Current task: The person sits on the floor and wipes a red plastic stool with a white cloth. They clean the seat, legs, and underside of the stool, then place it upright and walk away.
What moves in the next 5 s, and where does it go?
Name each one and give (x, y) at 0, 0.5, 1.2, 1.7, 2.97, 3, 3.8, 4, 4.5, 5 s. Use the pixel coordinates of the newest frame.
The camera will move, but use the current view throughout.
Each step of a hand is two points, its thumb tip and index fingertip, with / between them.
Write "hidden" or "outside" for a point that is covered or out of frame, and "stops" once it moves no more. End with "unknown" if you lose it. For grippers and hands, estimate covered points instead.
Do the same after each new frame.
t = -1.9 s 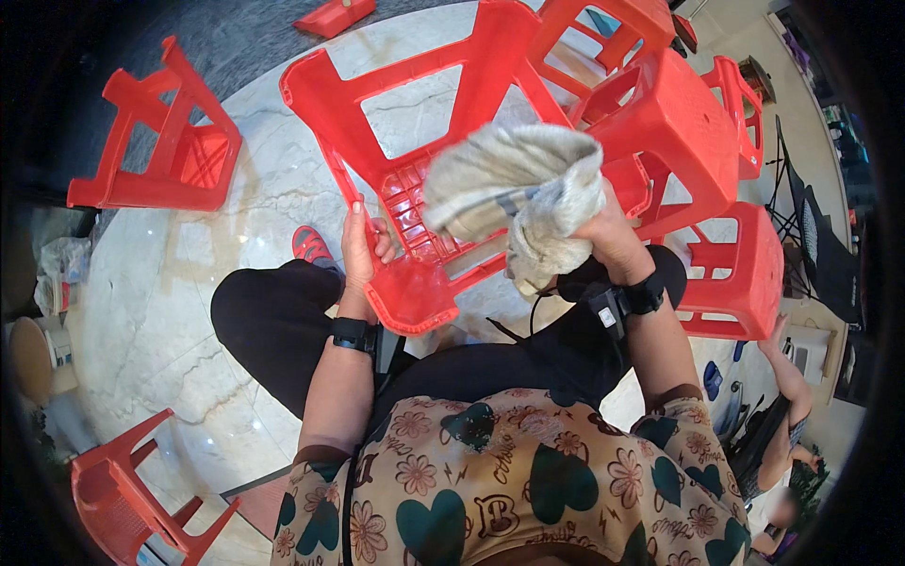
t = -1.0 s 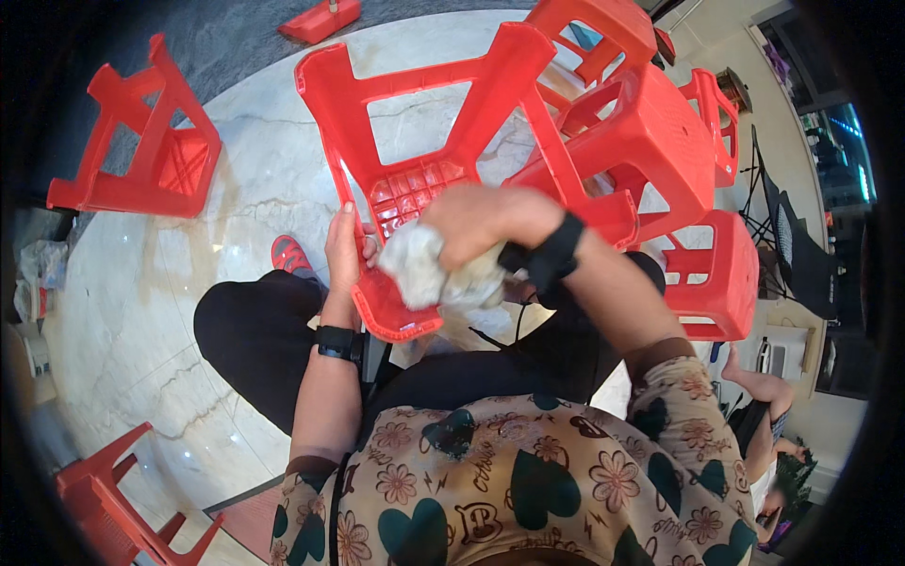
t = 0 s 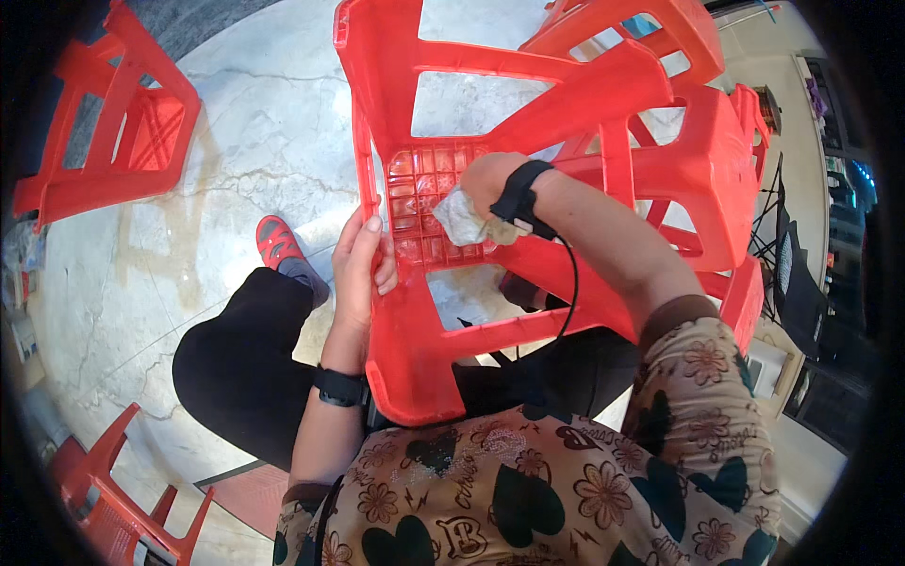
red plastic stool: (467, 205) (457, 193) (468, 189) (468, 182) (467, 171) (467, 171) (483, 185) (485, 187) (478, 185) (477, 172)
white striped cloth: (470, 216) (488, 231) (418, 253) (415, 257) (414, 182) (419, 181) (495, 161) (557, 123) (585, 121) (540, 157)
left hand: (373, 217)/(380, 200) (371, 222)/(376, 207) (374, 221)/(380, 203) (373, 225)/(374, 206) (375, 222)/(382, 202) (374, 222)/(382, 203) (378, 212)/(384, 197) (388, 206)/(393, 190) (399, 213)/(402, 189) (398, 216)/(400, 191)
right hand: (491, 212)/(487, 202) (488, 262)/(489, 245) (414, 267)/(407, 255) (428, 255)/(414, 245) (427, 193)/(422, 184) (434, 190)/(429, 180) (500, 163)/(502, 157) (545, 125)/(553, 119) (563, 137)/(572, 121) (511, 170)/(519, 157)

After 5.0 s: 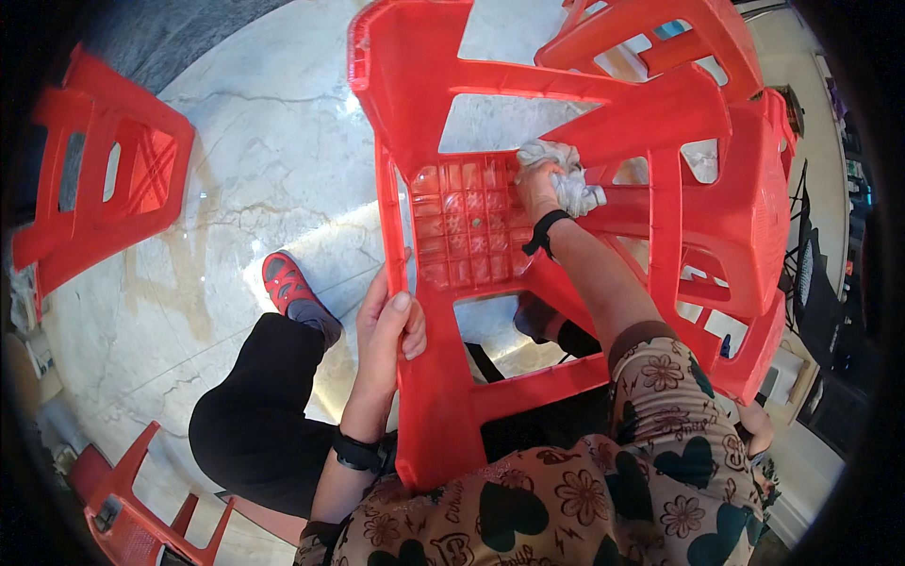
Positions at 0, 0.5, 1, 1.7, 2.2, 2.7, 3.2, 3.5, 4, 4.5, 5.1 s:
red plastic stool: (492, 229) (497, 230) (499, 229) (504, 231) (509, 244) (505, 267) (500, 277) (499, 275) (517, 250) (517, 267) (508, 254)
white striped cloth: (560, 175) (521, 191) (463, 272) (456, 244) (468, 106) (504, 131) (454, 172) (408, 233) (452, 305) (625, 245) (785, 279)
left hand: (403, 291)/(406, 251) (392, 288)/(396, 251) (395, 288)/(399, 251) (394, 282)/(400, 247) (399, 272)/(408, 241) (404, 280)/(412, 255) (382, 284)/(395, 257) (381, 285)/(401, 263) (392, 289)/(413, 268) (387, 289)/(407, 281) (371, 291)/(392, 273)
right hand: (530, 190)/(538, 175) (505, 218)/(508, 189) (473, 280)/(468, 268) (469, 236)/(453, 220) (488, 128)/(470, 107) (529, 165)/(532, 119) (459, 227)/(452, 162) (406, 297)/(398, 248) (481, 362)/(466, 324) (607, 286)/(608, 267) (809, 355)/(836, 306)

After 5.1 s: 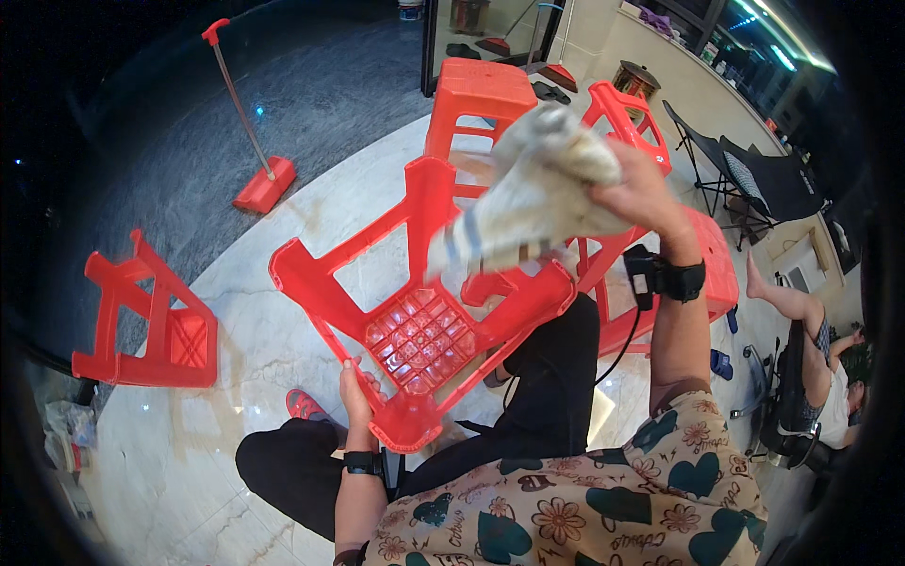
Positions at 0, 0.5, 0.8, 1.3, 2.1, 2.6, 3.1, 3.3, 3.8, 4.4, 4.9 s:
red plastic stool: (421, 318) (425, 318) (430, 317) (420, 290) (369, 298) (382, 308) (385, 307) (382, 307) (390, 312) (387, 325) (411, 317)
white striped cloth: (537, 191) (562, 188) (574, 193) stops
left hand: (345, 360)/(361, 357) (370, 390)/(370, 379) (402, 415)/(401, 395) (401, 372)/(384, 347) (324, 332)/(307, 330) (364, 379)/(339, 381) (313, 355)/(283, 341) (287, 336)/(278, 303) (309, 365)/(300, 329) (343, 367)/(317, 339) (346, 373)/(315, 344)
right hand: (589, 196)/(574, 155) (576, 194)/(586, 168) (577, 230)/(580, 202) (552, 329)/(538, 314) (427, 386)/(428, 354) (439, 372)/(437, 353) (453, 392)/(443, 364) (459, 391)/(444, 364) (479, 365)/(471, 347) (487, 372)/(473, 344) (525, 228)/(526, 205)

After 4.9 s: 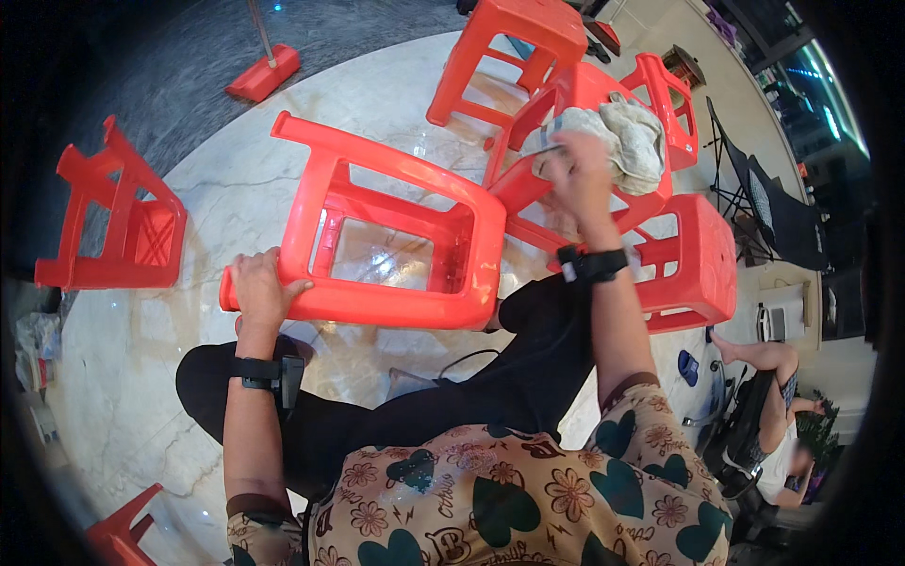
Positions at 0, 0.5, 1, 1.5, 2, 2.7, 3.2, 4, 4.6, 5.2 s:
red plastic stool: (389, 233) (370, 249) (358, 239) (352, 239) (350, 244) (348, 247) (351, 246) (346, 254) (359, 243) (349, 246)
white striped cloth: (617, 141) (587, 136) (382, 274) (390, 275) (386, 266) (392, 267) (408, 268) (410, 267) (395, 272) (393, 269)
left hand: (305, 287)/(276, 250) (315, 293)/(295, 271) (303, 283)/(304, 268) (308, 279)/(308, 269) (309, 272)/(305, 266) (308, 270)/(305, 268) (305, 273)/(303, 273) (260, 258)/(261, 247) (260, 266)/(255, 256) (211, 270)/(238, 263)
right hand: (541, 163)/(549, 138) (579, 137)/(581, 117) (337, 268)/(347, 248) (358, 287)/(356, 268) (360, 268)/(339, 234) (337, 283)/(327, 262) (355, 313)/(336, 302) (360, 319)/(340, 305) (298, 317)/(281, 301) (307, 306)/(283, 285)

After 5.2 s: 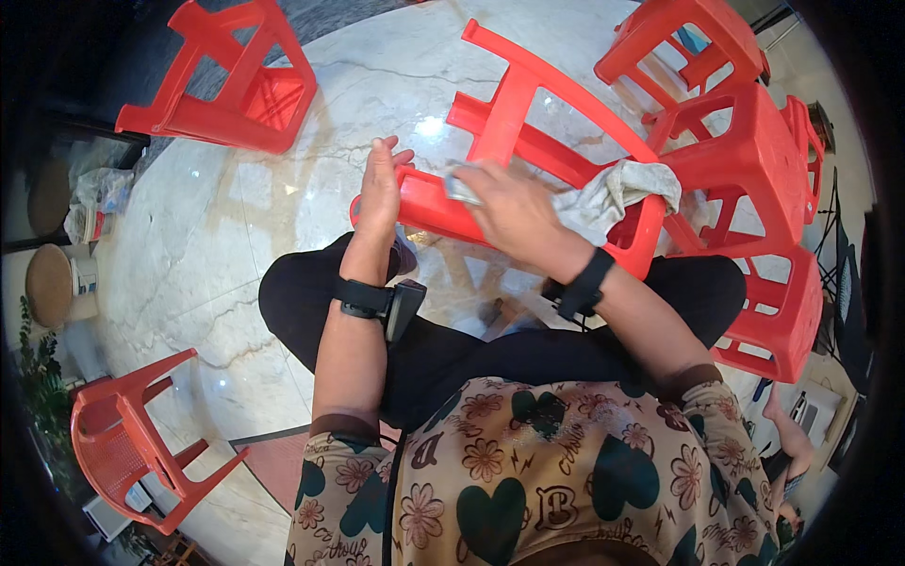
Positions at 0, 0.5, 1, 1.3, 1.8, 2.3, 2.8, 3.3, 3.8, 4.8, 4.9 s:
red plastic stool: (534, 163) (524, 167) (535, 160) (572, 168) (604, 181) (603, 184) (605, 183) (594, 175) (579, 148) (600, 167) (606, 180)
white striped cloth: (591, 202) (571, 204) (570, 204) (584, 205) (654, 217) (653, 202) (644, 210) (638, 276) (548, 41) (635, 161) (641, 177)
left hand: (371, 137)/(393, 141) (357, 140)/(384, 140) (360, 144)/(380, 138) (368, 144)/(376, 139) (443, 156)/(409, 122) (478, 170)/(463, 131) (483, 165)/(463, 129) (484, 170)/(457, 132) (490, 180)/(462, 135) (482, 173)/(459, 131) (479, 171)/(458, 129)
right hand: (475, 208)/(457, 177) (452, 219)/(441, 193) (422, 206)/(415, 188) (468, 243)/(451, 237) (661, 223)/(657, 192) (658, 203)/(681, 170) (644, 217)/(668, 207) (649, 280)/(649, 251) (550, 39)/(551, 1) (640, 168)/(658, 148) (643, 182)/(664, 166)

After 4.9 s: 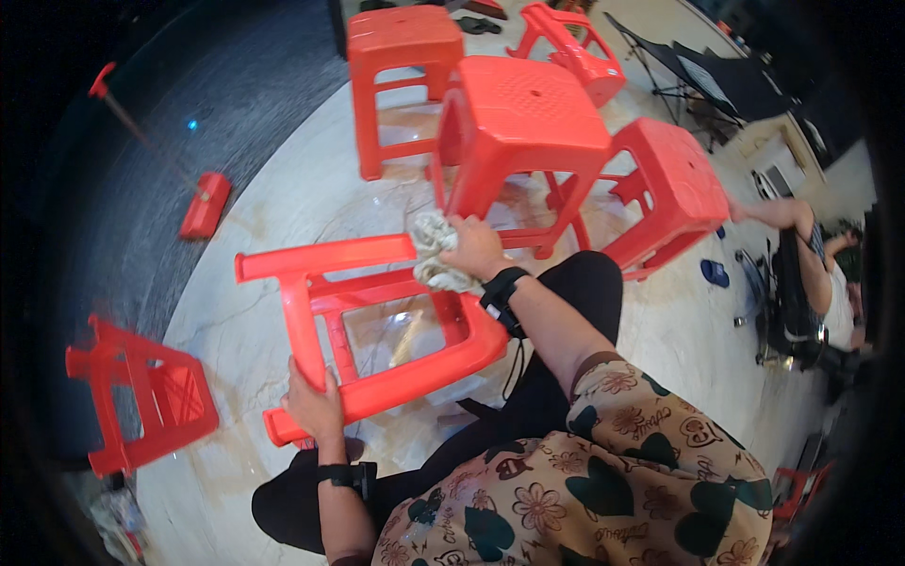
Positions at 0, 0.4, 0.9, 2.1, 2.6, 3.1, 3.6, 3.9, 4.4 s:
red plastic stool: (385, 325) (400, 324) (396, 331) (368, 316) (354, 331) stops
white striped cloth: (440, 252) (466, 346) (509, 247) (495, 209) (560, 178) (340, 354) (297, 297) (330, 242) (393, 151)
left hand: (326, 372)/(288, 358) (314, 375)/(279, 358) (435, 353)/(415, 332) (303, 387)/(311, 376) (271, 402)/(273, 396) (305, 417)/(267, 399) (319, 412)/(282, 396) (317, 410)/(290, 392) (306, 404)/(291, 386)
right hand: (444, 254)/(449, 222) (468, 344)/(452, 316) (549, 226)/(524, 212) (566, 200)/(534, 184) (593, 202)/(529, 140) (369, 399)/(296, 370) (277, 323)/(232, 291) (319, 235)/(296, 192) (396, 155)/(385, 68)

